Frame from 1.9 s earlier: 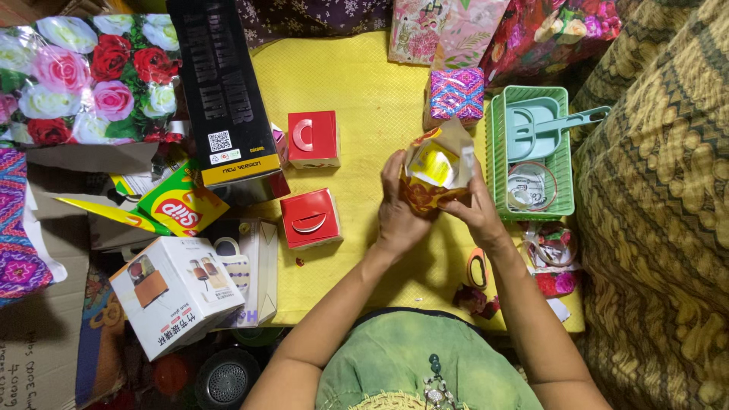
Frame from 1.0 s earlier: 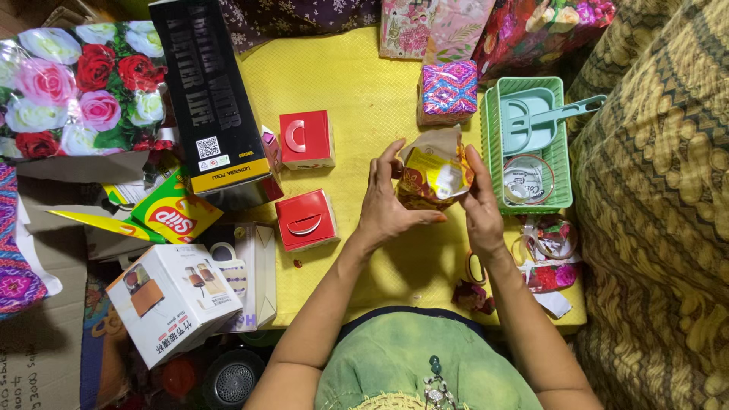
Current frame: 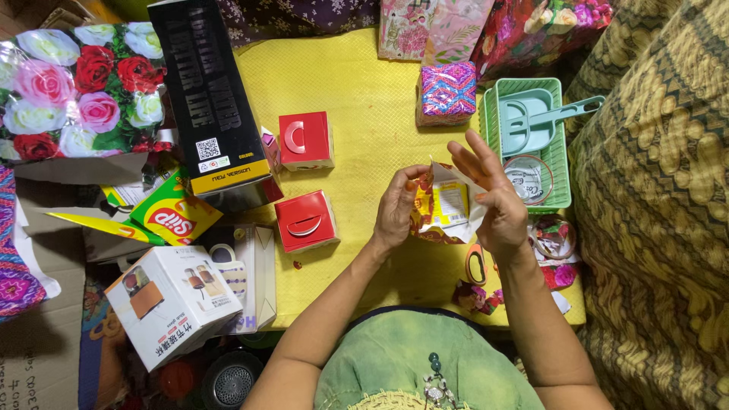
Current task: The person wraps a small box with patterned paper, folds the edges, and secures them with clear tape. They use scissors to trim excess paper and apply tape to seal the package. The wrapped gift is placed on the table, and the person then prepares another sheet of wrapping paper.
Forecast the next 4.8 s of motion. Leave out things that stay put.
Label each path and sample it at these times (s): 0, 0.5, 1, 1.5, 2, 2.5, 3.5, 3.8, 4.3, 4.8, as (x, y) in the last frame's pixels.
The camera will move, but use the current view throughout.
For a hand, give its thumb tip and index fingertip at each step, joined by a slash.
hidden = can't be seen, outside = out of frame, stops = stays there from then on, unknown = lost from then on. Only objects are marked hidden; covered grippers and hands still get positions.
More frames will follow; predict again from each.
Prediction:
small box in yellow and red patterned wrapping paper: (444, 205) (443, 205) (441, 209) (435, 216) (434, 207) (437, 208) (446, 186) (437, 192) (436, 183) (432, 184)
left hand: (411, 185)/(425, 170) (441, 217)/(414, 162) (429, 193)/(436, 186) (443, 252)/(432, 196) (443, 244)/(415, 168) (444, 236)/(418, 168) (427, 190)/(417, 155) (415, 194)/(427, 147) (427, 181)/(406, 146) (412, 178)/(411, 151)
right hand: (484, 198)/(469, 135) (476, 189)/(452, 159) (486, 183)/(447, 186) (483, 182)/(455, 199) (475, 205)/(465, 183) (458, 197)/(449, 188) (474, 205)/(465, 159) (458, 205)/(437, 164) (445, 186)/(454, 155) (437, 185)/(448, 152)

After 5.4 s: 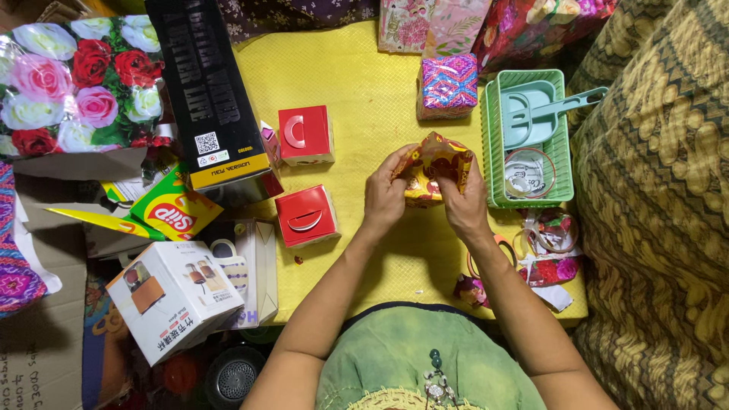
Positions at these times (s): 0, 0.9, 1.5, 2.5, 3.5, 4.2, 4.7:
left hand: (399, 182)/(414, 146) (398, 170)/(409, 139) (400, 161)/(403, 137) (424, 182)/(424, 144) (421, 174)/(418, 166) (416, 164)/(415, 165) (410, 160)/(410, 163)
right hand: (440, 171)/(443, 148) (455, 164)/(459, 131) (429, 183)/(428, 162) (434, 178)/(430, 162) (447, 155)/(438, 143) (433, 172)/(433, 161) (429, 176)/(433, 149)

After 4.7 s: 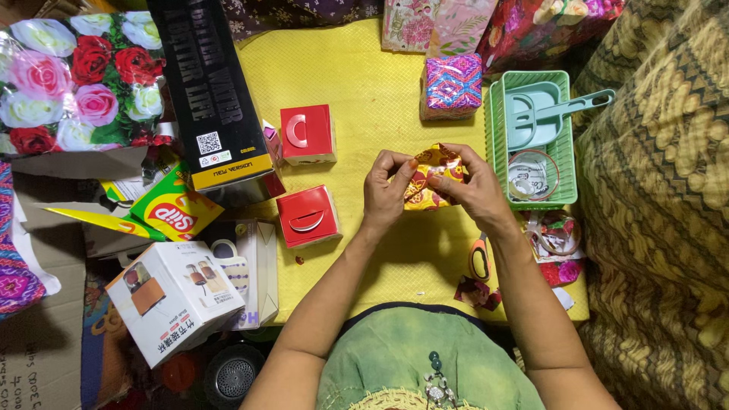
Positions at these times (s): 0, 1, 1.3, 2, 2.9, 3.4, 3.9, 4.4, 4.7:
left hand: (414, 161)/(414, 163) (418, 156)/(426, 153) (418, 164)/(428, 158) (406, 166)/(418, 170) (425, 167)/(434, 152) (423, 179)/(442, 165) (428, 174)/(446, 166) (429, 180)/(428, 138) (422, 181)/(429, 150)
right hand: (433, 178)/(437, 150) (434, 166)/(435, 142) (441, 169)/(440, 155) (448, 187)/(434, 175) (452, 185)/(453, 142) (455, 184)/(450, 140) (458, 181)/(450, 139) (440, 172)/(441, 139) (441, 177)/(438, 139)

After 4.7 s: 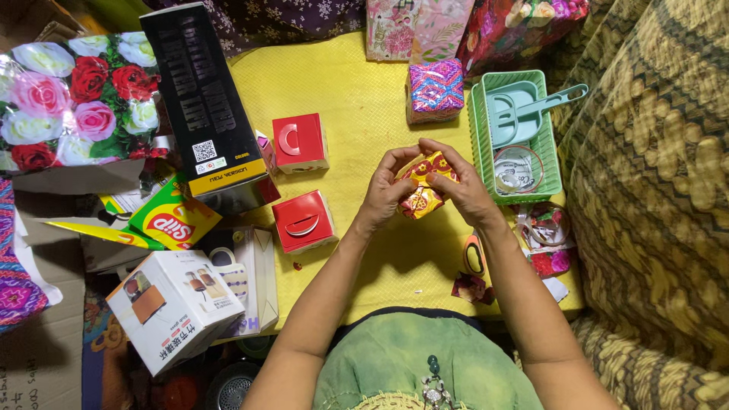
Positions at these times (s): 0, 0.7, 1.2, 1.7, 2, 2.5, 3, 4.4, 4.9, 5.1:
small box in yellow and red patterned wrapping paper: (424, 186) (425, 182) (421, 197) (425, 225) (425, 224) (424, 216) (433, 228) (468, 305) (451, 285) (451, 270)
left hand: (412, 183)/(416, 154) (403, 176)/(405, 159) (414, 186)/(406, 152) (401, 173)/(404, 182) (398, 177)/(412, 173) (401, 202)/(406, 168) (412, 228)/(425, 200) (441, 281)/(442, 258) (435, 285)/(440, 267) (438, 287)/(427, 249)
right hand: (428, 178)/(424, 142) (429, 171)/(428, 140) (450, 168)/(436, 134) (442, 182)/(433, 168) (445, 191)/(433, 168) (455, 221)/(454, 168) (444, 239)/(453, 192) (502, 287)/(493, 250) (475, 274)/(478, 232) (467, 280)/(481, 216)

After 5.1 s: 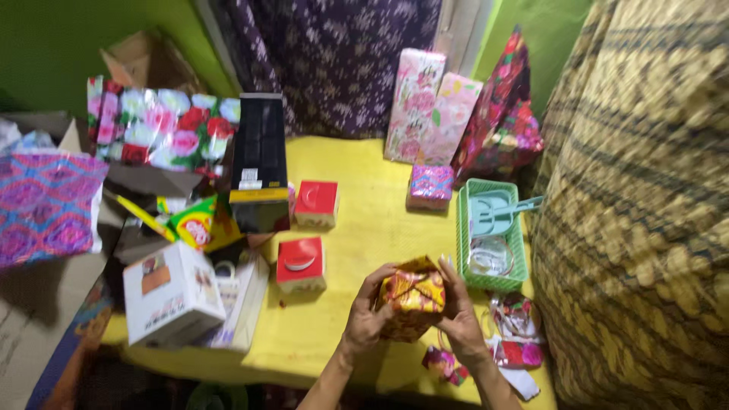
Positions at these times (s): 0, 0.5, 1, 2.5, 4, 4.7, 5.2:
left hand: (397, 306)/(393, 274) (403, 290)/(402, 260) (398, 281)/(398, 261) (381, 277)/(388, 258) (392, 281)/(390, 250) (388, 287)/(381, 257) (397, 287)/(387, 259)
right hand: (425, 314)/(442, 263) (419, 304)/(435, 264) (417, 308)/(429, 268) (419, 289)/(436, 258) (432, 285)/(440, 259) (425, 280)/(441, 261) (426, 295)/(434, 272)

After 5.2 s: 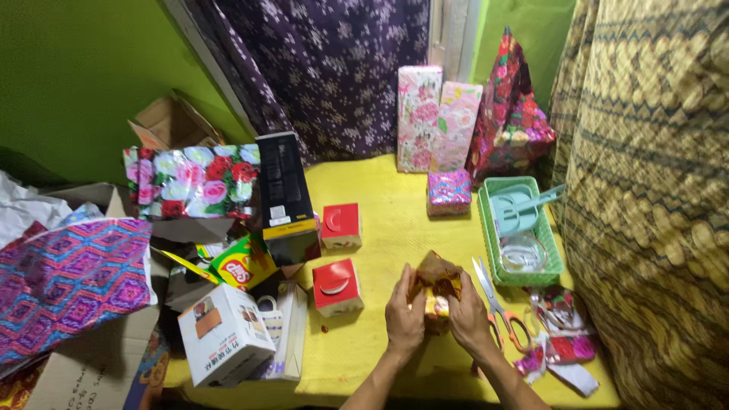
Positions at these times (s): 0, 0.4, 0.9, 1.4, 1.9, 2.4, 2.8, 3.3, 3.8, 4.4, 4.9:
small box in yellow and red patterned wrapping paper: (437, 294) (434, 291) (426, 292) (421, 287) (429, 297) (428, 300) (435, 298) (435, 297) (439, 295) (432, 306) (434, 303)
left hand: (421, 291)/(407, 265) (403, 298)/(407, 263) (401, 291)/(406, 267) (411, 279)/(408, 273) (423, 286)/(422, 279) (415, 285)/(402, 259) (412, 295)/(417, 266) (440, 305)/(419, 268) (437, 298)/(434, 279) (424, 292)/(409, 282) (419, 285)/(425, 276)
right hand: (451, 294)/(455, 270) (452, 294)/(453, 274) (452, 297)/(445, 257) (421, 307)/(423, 278) (437, 301)/(432, 294) (437, 288)/(433, 278) (448, 277)/(436, 260) (453, 274)/(444, 269) (476, 268)/(470, 266) (447, 287)/(442, 282) (451, 288)/(447, 279)

